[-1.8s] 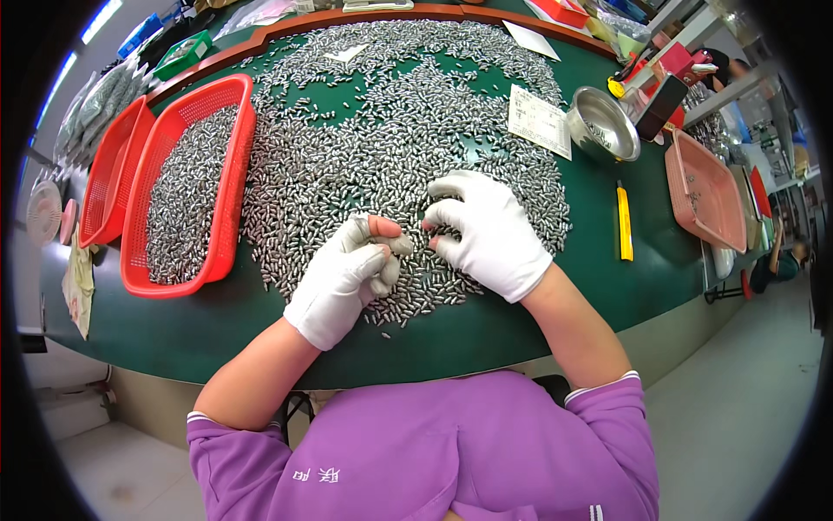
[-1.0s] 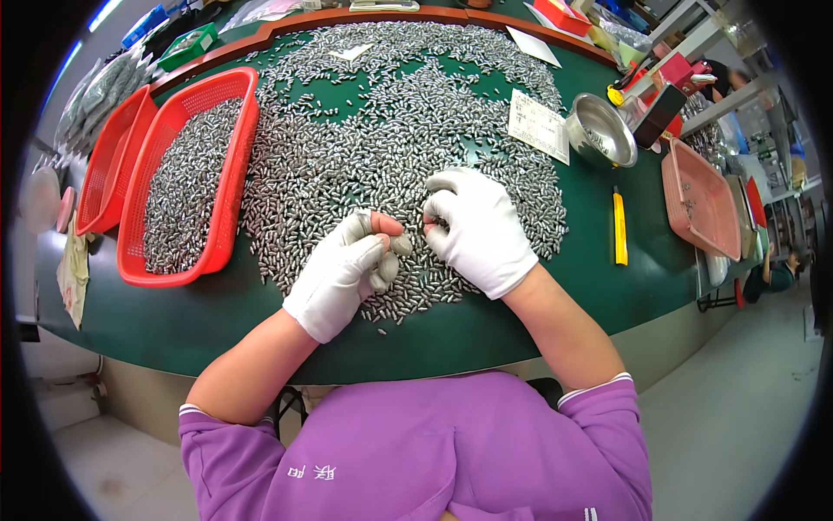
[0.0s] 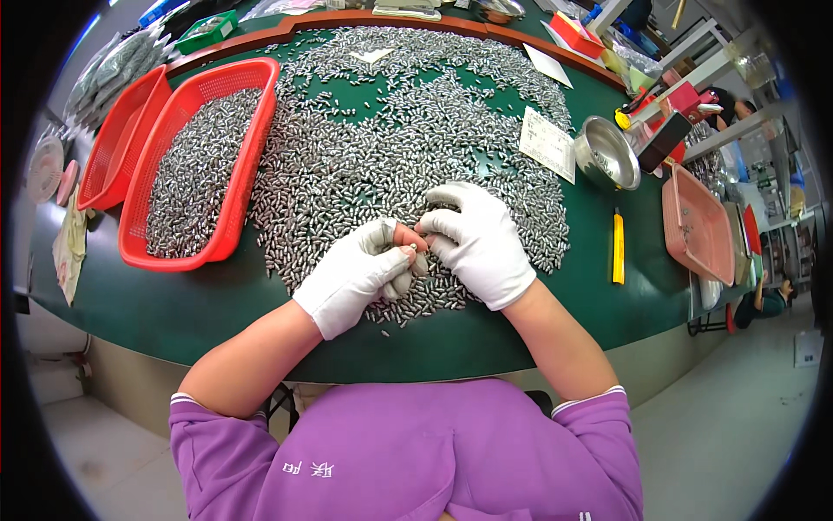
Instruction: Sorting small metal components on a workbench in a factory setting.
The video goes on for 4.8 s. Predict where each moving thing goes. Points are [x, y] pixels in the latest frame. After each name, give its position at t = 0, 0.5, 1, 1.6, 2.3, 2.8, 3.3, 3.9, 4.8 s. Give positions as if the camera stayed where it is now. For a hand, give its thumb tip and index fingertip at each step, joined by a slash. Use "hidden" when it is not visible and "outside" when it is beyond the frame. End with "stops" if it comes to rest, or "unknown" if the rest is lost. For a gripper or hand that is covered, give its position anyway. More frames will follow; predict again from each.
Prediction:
left hand: [414, 249]/[417, 247] [416, 247]/[419, 244] [413, 243]/[414, 241] [415, 248]/[418, 236] [408, 219]/[420, 226] [401, 216]/[406, 210] [373, 190]/[383, 187] [363, 183]/[377, 179] [371, 187]/[389, 190]
right hand: [435, 235]/[433, 227] [428, 242]/[429, 232] [456, 231]/[455, 217] [443, 233]/[444, 222] [445, 235]/[449, 225] [444, 239]/[446, 228] [430, 306]/[418, 287] [401, 275]/[395, 267] [427, 243]/[430, 237]

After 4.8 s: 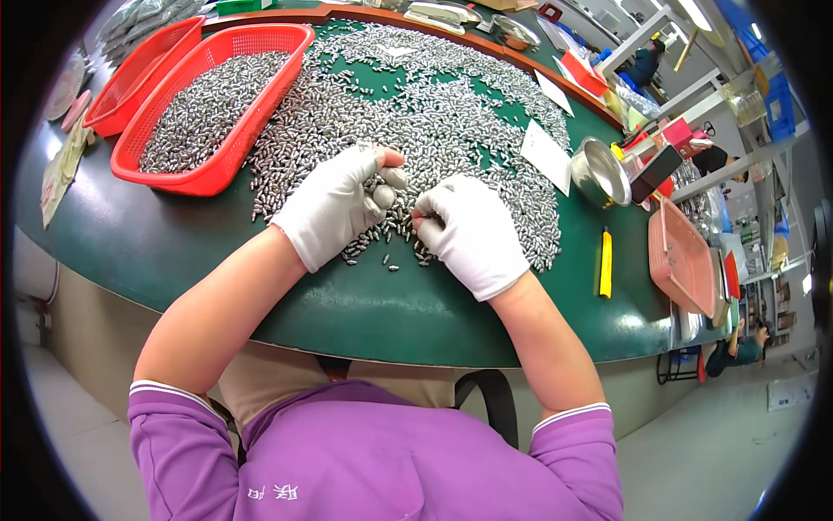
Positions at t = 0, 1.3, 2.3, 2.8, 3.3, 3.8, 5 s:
left hand: [379, 149]/[394, 160] [389, 172]/[401, 179] [408, 205]/[415, 211] [414, 207]/[414, 209] stops
right hand: [421, 222]/[425, 216] [430, 226]/[434, 213] [451, 231]/[451, 221] [456, 216]/[457, 208] [441, 230]/[444, 224] [455, 199]/[459, 192] [441, 208]/[440, 186]

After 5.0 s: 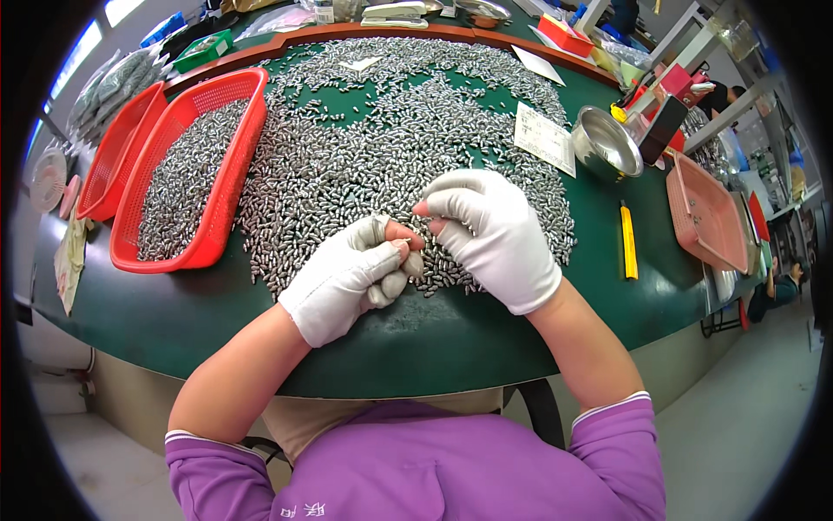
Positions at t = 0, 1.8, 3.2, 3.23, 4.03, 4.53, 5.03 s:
yellow utility knife: [629, 241] [629, 241] [442, 378] [443, 378] [442, 375] [443, 374] [584, 282]
left hand: [405, 244]/[412, 243] [157, 158]/[156, 153] [394, 340]/[392, 341] [396, 340]/[394, 343] [391, 345]/[391, 349] [391, 343]/[391, 347] [394, 338]/[401, 333]
right hand: [437, 230]/[431, 209] [566, 151]/[573, 141] [464, 410]/[453, 362] [464, 409]/[453, 361] [468, 407]/[452, 364] [474, 405]/[452, 361] [580, 317]/[588, 263]

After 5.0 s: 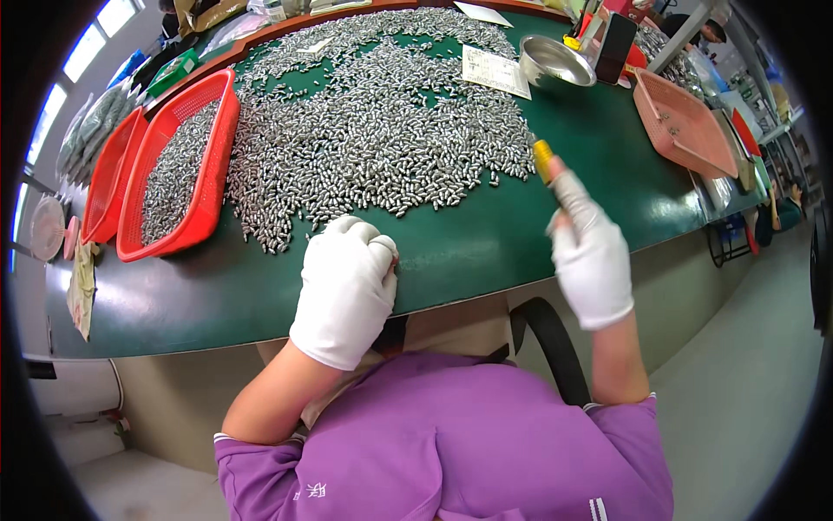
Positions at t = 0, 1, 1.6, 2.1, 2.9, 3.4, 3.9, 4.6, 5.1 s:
yellow utility knife: [552, 177] [572, 132] stops
left hand: [380, 267]/[384, 258] [351, 180]/[361, 165] [377, 183]/[388, 195] [374, 178]/[390, 186] [340, 152]/[387, 158] [369, 168]/[398, 163] [374, 181]/[385, 185] [381, 189]/[390, 195] [373, 177]/[388, 188]
right hand: [563, 221]/[554, 162] [406, 155]/[413, 147] [403, 168]/[396, 148] [408, 158]/[409, 145] [398, 188]/[389, 158] [396, 179]/[397, 165] [431, 157]/[427, 142] [394, 194]/[388, 171] [419, 164]/[422, 154]

